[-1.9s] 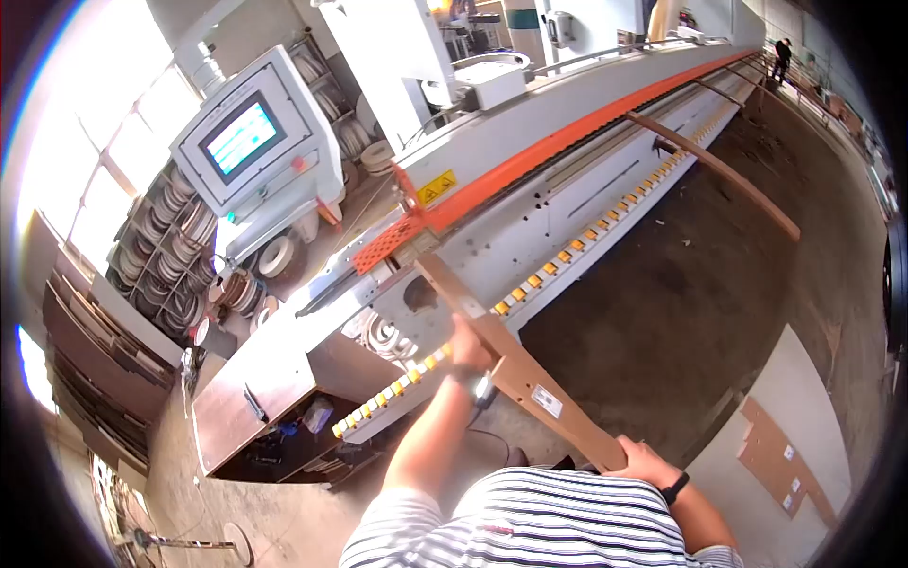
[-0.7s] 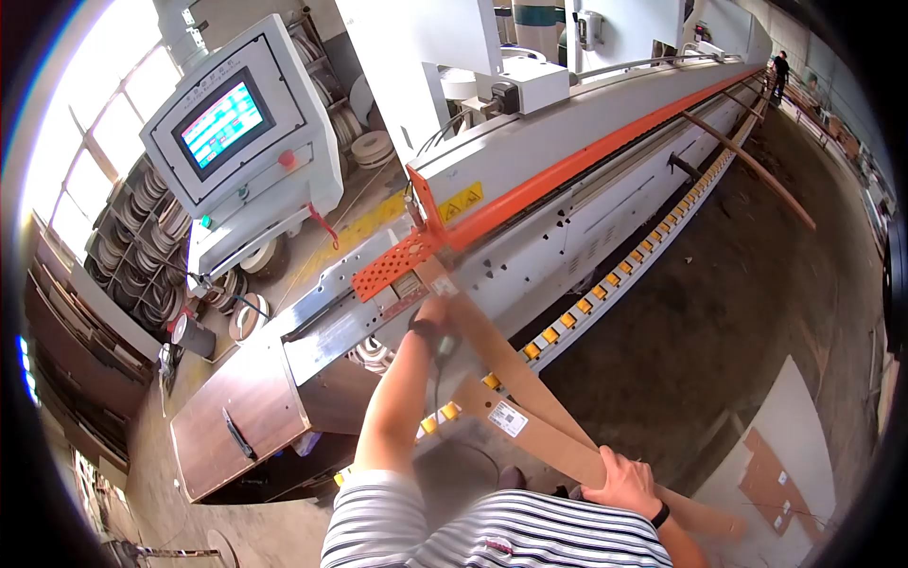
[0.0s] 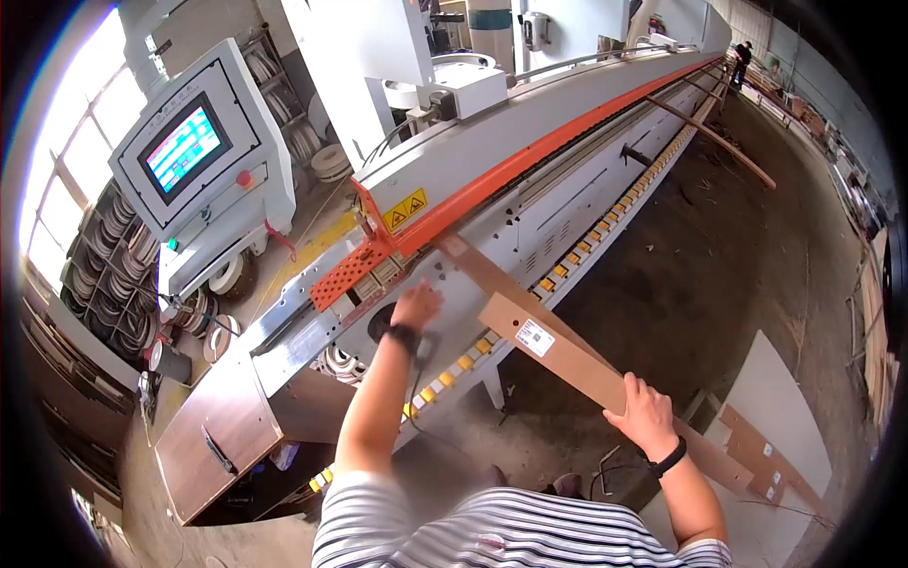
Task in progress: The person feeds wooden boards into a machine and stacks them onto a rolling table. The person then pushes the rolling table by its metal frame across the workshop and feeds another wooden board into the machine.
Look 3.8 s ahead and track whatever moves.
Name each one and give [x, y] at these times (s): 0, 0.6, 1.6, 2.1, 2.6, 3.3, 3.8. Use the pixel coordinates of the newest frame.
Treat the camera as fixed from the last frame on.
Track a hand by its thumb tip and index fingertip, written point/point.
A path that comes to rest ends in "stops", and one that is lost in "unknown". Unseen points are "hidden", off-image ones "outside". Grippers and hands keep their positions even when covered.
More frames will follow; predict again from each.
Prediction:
medium brown wooden strip: [603, 383] [499, 397] [494, 395] [534, 355] [692, 140] stops
long brown wooden strip: [777, 463] [777, 463] [777, 463] [777, 463] [777, 463] [784, 460] [767, 490]
left hand: [425, 278]/[435, 288] [409, 321]/[410, 323] [396, 291]/[414, 306] [446, 271]/[443, 269] [499, 338]/[490, 329] [585, 442]/[580, 440] [606, 441]/[602, 442]
right hand: [609, 414]/[630, 383] [570, 473]/[586, 447] [536, 468]/[557, 429] [581, 418]/[592, 383] [722, 441]/[731, 434] [729, 416]/[731, 412] [670, 461]/[675, 454]

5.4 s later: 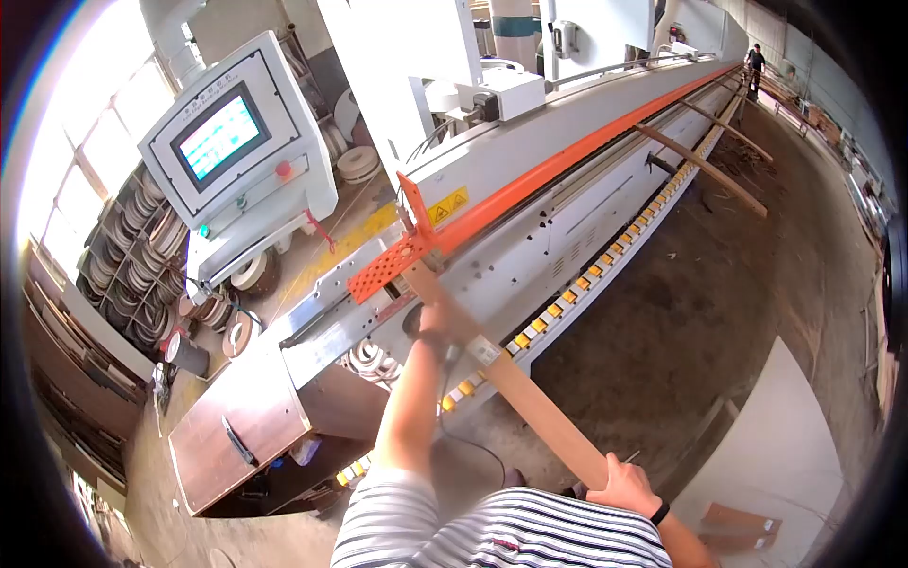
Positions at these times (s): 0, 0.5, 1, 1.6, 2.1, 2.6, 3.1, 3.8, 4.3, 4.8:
long brown wooden strip: [575, 447] [594, 431] [690, 438] [778, 209] stops
short brown wooden strip: [741, 518] [741, 518] [741, 518] [754, 519] [691, 470] [501, 369] [478, 341] [528, 310] [674, 147] [674, 147]
short brown wooden strip: [735, 542] [735, 542] [735, 542] [735, 542] [735, 542] [735, 542] [735, 542] [735, 542] [735, 542] [768, 509]
left hand: [447, 294]/[443, 310] [463, 276]/[463, 293] [493, 273]/[493, 273] [531, 413]/[536, 403] [639, 434]/[634, 434] [444, 318]/[446, 324] [449, 297]/[446, 313] [481, 294]/[471, 272] [516, 345]/[509, 334] [544, 401]/[544, 391]
right hand: [590, 492]/[611, 469] [613, 467]/[630, 442] [667, 422]/[675, 404] [711, 509]/[716, 500] [653, 465]/[661, 437] [567, 451]/[583, 413] [524, 428]/[538, 382] [575, 380]/[581, 336] [715, 506]/[719, 511] [727, 500]/[724, 501]

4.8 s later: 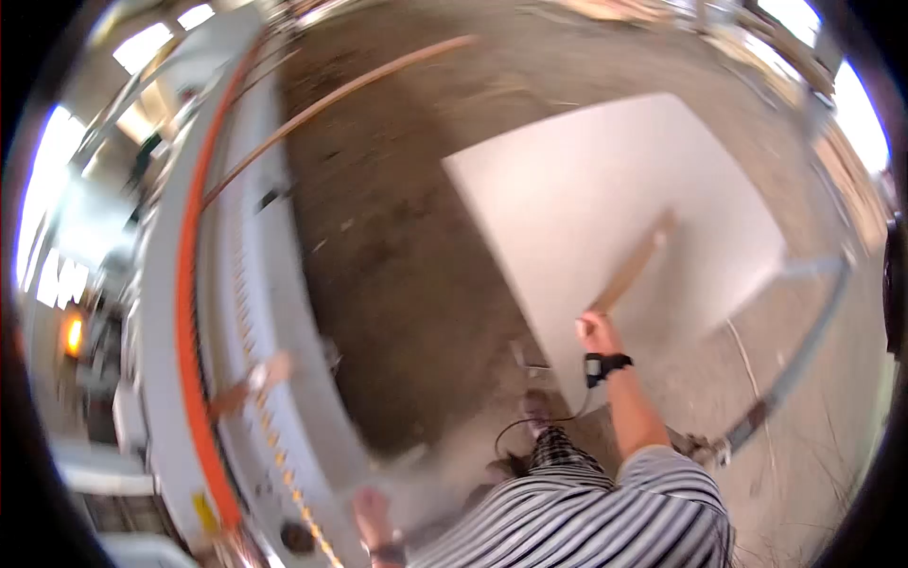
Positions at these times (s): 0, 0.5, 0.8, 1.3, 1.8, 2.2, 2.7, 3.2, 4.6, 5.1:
short brown wooden strip: [631, 266] [306, 494] outside outside outside [213, 525] outside outside hidden hidden
left hand: [372, 496]/[365, 491] [290, 517]/[301, 504] [287, 537]/[295, 532] [262, 527]/[281, 530] [245, 522]/[267, 519] [254, 483]/[262, 481] [266, 547]/[282, 531] unknown
right hand: [584, 320]/[585, 322] [465, 483]/[436, 456] [413, 536]/[374, 512] [362, 547]/[320, 525] [342, 528]/[302, 505] [313, 486]/[283, 465] [531, 469]/[538, 463] [758, 439]/[740, 436] unknown

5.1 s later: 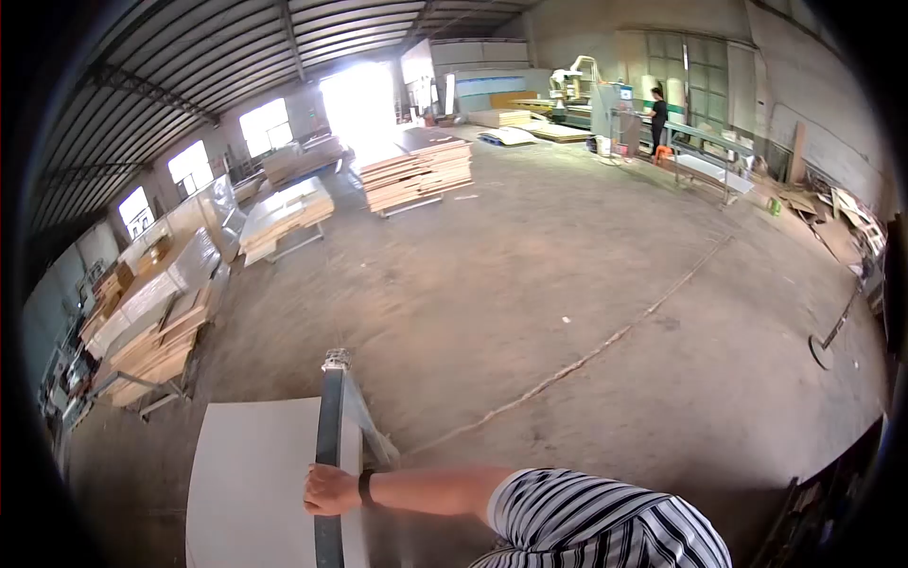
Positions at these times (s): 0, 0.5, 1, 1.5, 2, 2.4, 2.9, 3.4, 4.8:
white-topped rolling table with metal frame: hidden [209, 506] [158, 496] [129, 481] [111, 475] [99, 474] [90, 472] [81, 469] hidden

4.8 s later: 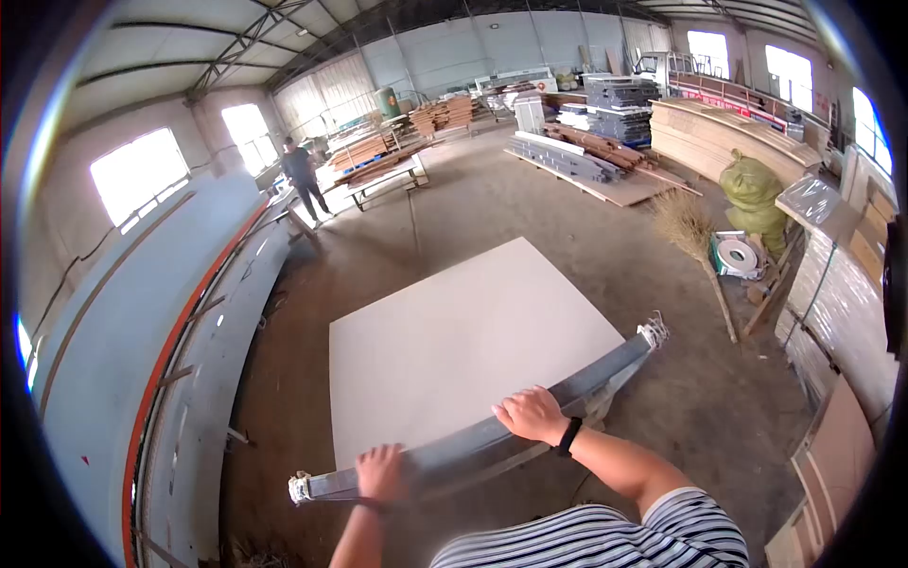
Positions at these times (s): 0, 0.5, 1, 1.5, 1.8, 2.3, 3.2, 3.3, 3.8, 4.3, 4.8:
white-topped rolling table with metal frame: [461, 355] [471, 239] [458, 198] [458, 168] [459, 158] [456, 149] [451, 140] [450, 140] [449, 136] [453, 127] [453, 119]
left hand: [407, 473]/[400, 449] [451, 302]/[447, 295] [452, 235]/[445, 230] [466, 186]/[462, 183] [467, 169]/[463, 168] [463, 154]/[459, 154] [460, 138]/[457, 141] [460, 138]/[456, 141] [462, 133]/[460, 135] [459, 125]/[457, 125] [455, 118]/[454, 118]
right hand: [497, 409]/[514, 414] [542, 279]/[541, 278] [613, 266]/[618, 271] [626, 246]/[627, 252] [571, 174]/[573, 178] [586, 180]/[587, 183] [525, 136]/[527, 137] [526, 138]/[527, 140] [521, 135]/[521, 136] [489, 125]/[489, 126] [487, 125]/[488, 126]

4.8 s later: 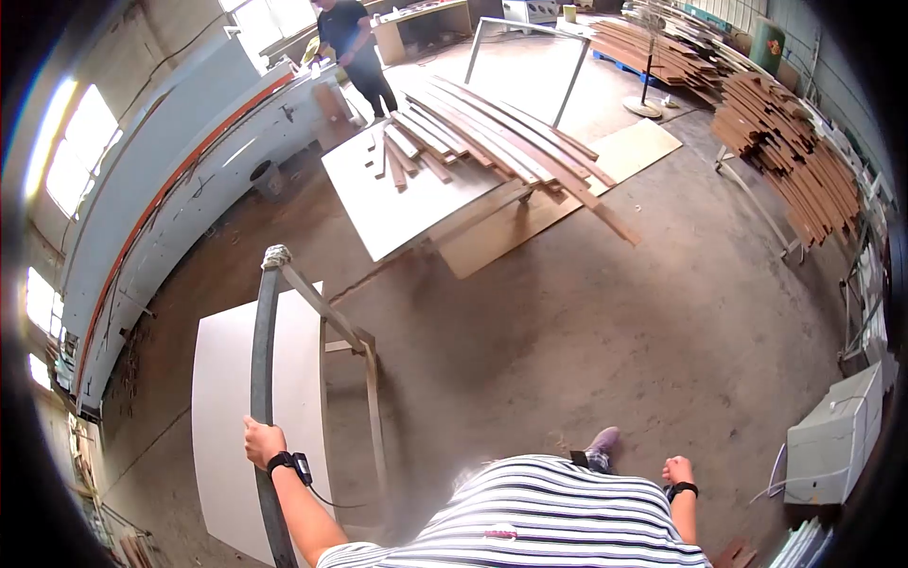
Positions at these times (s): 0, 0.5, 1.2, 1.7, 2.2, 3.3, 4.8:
white-topped rolling table with metal frame: [263, 419] [435, 347] [637, 266] [715, 242] [737, 218] [761, 219] [817, 228]
left hand: [260, 431]/[251, 425] [457, 341]/[440, 338] [631, 204]/[626, 204] [705, 202]/[700, 204] [748, 239]/[745, 232] [777, 250]/[774, 243] [837, 273]/[837, 265]
right hand: [668, 460]/[666, 465] [742, 310]/[741, 317] [735, 211]/[738, 214] [749, 207]/[750, 210] [776, 228]/[776, 232] [756, 205]/[756, 209] [780, 159]/[781, 164]

